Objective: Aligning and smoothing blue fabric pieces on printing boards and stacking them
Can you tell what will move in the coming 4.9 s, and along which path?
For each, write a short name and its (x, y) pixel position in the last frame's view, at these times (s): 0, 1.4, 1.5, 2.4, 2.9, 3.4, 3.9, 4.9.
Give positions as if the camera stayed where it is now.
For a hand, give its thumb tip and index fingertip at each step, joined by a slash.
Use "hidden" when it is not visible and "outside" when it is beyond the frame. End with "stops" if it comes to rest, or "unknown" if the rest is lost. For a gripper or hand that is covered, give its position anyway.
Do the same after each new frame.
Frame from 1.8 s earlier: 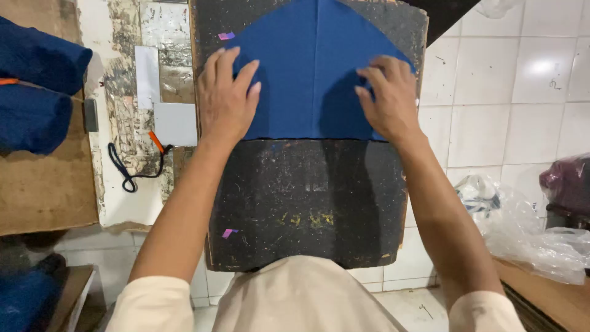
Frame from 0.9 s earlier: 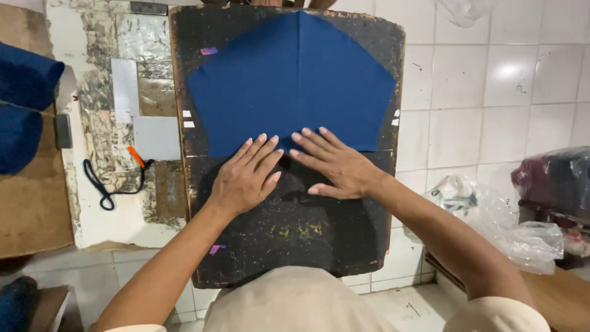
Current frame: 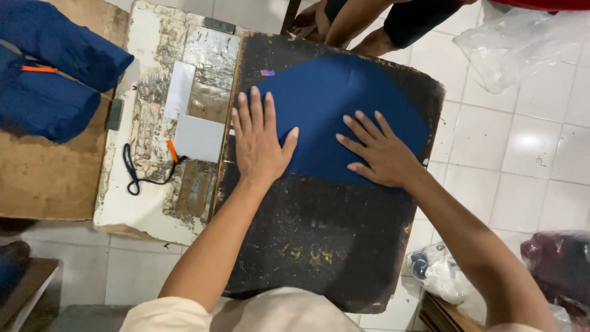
blue fabric sleeve piece: (334, 118) (334, 118) (334, 118) (334, 118) (334, 118) (334, 118) (338, 140) (334, 140)
dark cord with orange tag: (136, 179) (136, 179) (136, 179) (124, 203) (286, 314) (349, 258) (332, 262) (315, 246)
stack of black printing boards: (324, 180) (324, 180) (324, 180) (324, 180) (324, 180) (324, 180) (325, 199) (322, 190)
left hand: (297, 129)/(269, 95) (275, 153)/(264, 121) (267, 172)/(260, 140) (167, 225)/(169, 224) (246, 321)/(248, 312) (282, 253)/(276, 245) (222, 288)/(203, 267) (210, 281)/(203, 256)
right hand: (347, 167)/(335, 136) (282, 197)/(276, 178) (302, 187)/(314, 155) (345, 221)/(373, 194) (321, 313)/(319, 307) (422, 268)/(421, 265) (392, 318)/(414, 291) (393, 270)/(395, 263)

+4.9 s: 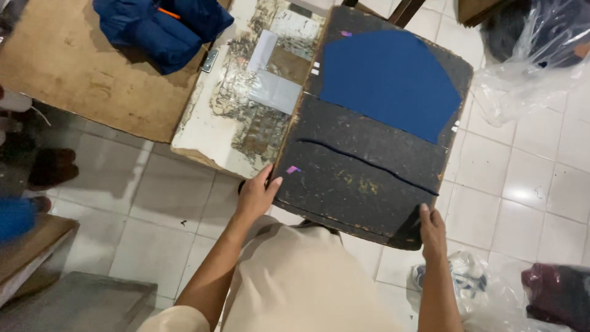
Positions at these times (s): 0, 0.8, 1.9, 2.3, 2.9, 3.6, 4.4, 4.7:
blue fabric sleeve piece: (389, 85) (379, 77) (367, 69) stops
bundle of blue fabric pieces: (147, 32) (147, 32) (149, 27) (158, 34) (208, 109) (225, 125) stops
dark cord with orange tag: (162, 11) (162, 11) (147, 1) (156, 9) (183, 92) (202, 111) (193, 106) (179, 91)
left hand: (280, 178)/(272, 164) (273, 169)/(269, 143) (139, 39)/(121, 53) (165, 38)/(138, 52) (180, 126)/(182, 107) (194, 131)/(190, 115) stops
right hand: (426, 206)/(425, 206) (413, 197)/(422, 204) (273, 151)/(294, 138) (272, 143)/(291, 134) (199, 109)/(205, 97) (225, 125)/(229, 125) (226, 133)/(232, 131) (226, 124)/(228, 126)

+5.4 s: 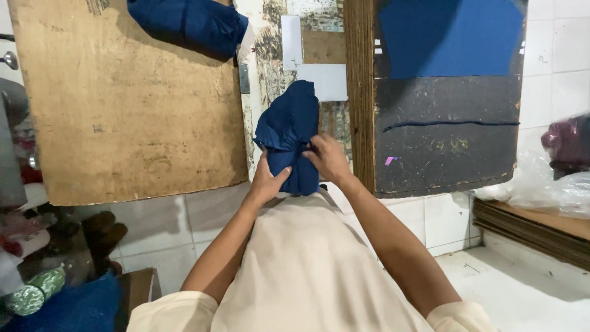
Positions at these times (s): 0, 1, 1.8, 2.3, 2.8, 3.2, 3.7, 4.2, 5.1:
bundle of blue fabric pieces: (290, 138) (290, 141) (287, 140) (289, 140) (298, 137) (298, 138) (298, 138) (296, 139) (324, 138)
dark cord with orange tag: (302, 148) (218, 135) stops
left hand: (291, 166)/(267, 147) (289, 157)/(274, 149) (275, 143)/(261, 142) (279, 153)/(257, 146) (303, 178)/(284, 153) (298, 178)/(278, 151) (299, 175)/(279, 151) (290, 168)/(276, 151) (284, 163)/(275, 162)
right hand: (303, 154)/(310, 145) (302, 152)/(302, 143) (301, 148)/(310, 128) (303, 154)/(304, 133) (283, 155)/(299, 148) (295, 146)/(306, 149) (297, 136)/(312, 138) (284, 142)/(300, 147) (379, 135)/(377, 141)

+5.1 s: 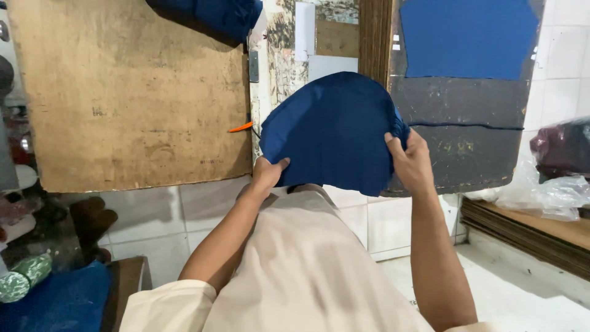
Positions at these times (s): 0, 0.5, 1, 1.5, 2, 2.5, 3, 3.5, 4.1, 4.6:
bundle of blue fabric pieces: (330, 134) (303, 135) (285, 137) stops
blue fabric sleeve piece: hidden hidden hidden hidden hidden (291, 134) (284, 137) (336, 190) (419, 274) outside
left hand: (290, 157)/(279, 156) (245, 176)/(236, 170) (263, 173)/(237, 161) (337, 167)/(334, 161) (333, 170)/(334, 167) (334, 156)/(331, 155) (321, 148)/(319, 146) unknown
right hand: (392, 135)/(389, 142) (383, 132)/(382, 135) (445, 153)/(447, 138) (499, 203)/(496, 189) (485, 189)/(481, 175) (482, 180)/(480, 168) (493, 178)/(491, 165) (565, 178)/(561, 168) outside outside

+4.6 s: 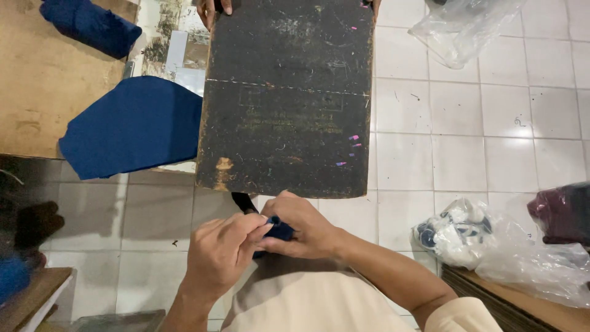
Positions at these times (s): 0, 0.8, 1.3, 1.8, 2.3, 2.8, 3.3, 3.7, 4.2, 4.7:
blue fabric sleeve piece: (275, 232) (313, 178) (296, 112) outside (291, 33) (293, 50) (291, 37) stops
left hand: (266, 228)/(262, 221) (214, 168)/(218, 169) (183, 69)/(188, 62) outside (228, 46)/(223, 34) (224, 16)/(219, 11) (217, 14)/(210, 9) (224, 53)/(225, 49) (223, 54)/(224, 51) (223, 57)/(226, 55)
right hand: (263, 243)/(263, 226) (372, 163)/(385, 164) (407, 97)/(415, 92) outside (353, 61)/(358, 53) (358, 33)/(362, 25) (368, 47)/(371, 49) (355, 65)/(360, 67) (356, 68)/(359, 68) (356, 75)/(359, 74)

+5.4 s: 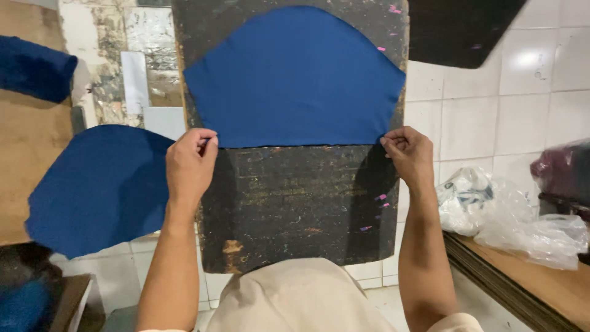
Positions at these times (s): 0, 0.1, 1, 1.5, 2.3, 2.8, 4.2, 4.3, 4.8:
left hand: (213, 140)/(214, 135) (212, 140)/(213, 134) (304, 176)/(307, 142) (293, 176)/(279, 136) (279, 181)/(260, 145) (227, 211)/(197, 182) (205, 275)/(206, 273) (198, 264)/(197, 268) (180, 223)/(179, 228)
right hand: (383, 142)/(386, 137) (384, 141)/(387, 136) (305, 181)/(310, 144) (356, 95)/(395, 71) (323, 156)/(351, 120) (406, 224)/(410, 220) (355, 278)/(363, 280) (351, 272)/(356, 263) (319, 275)/(324, 267)

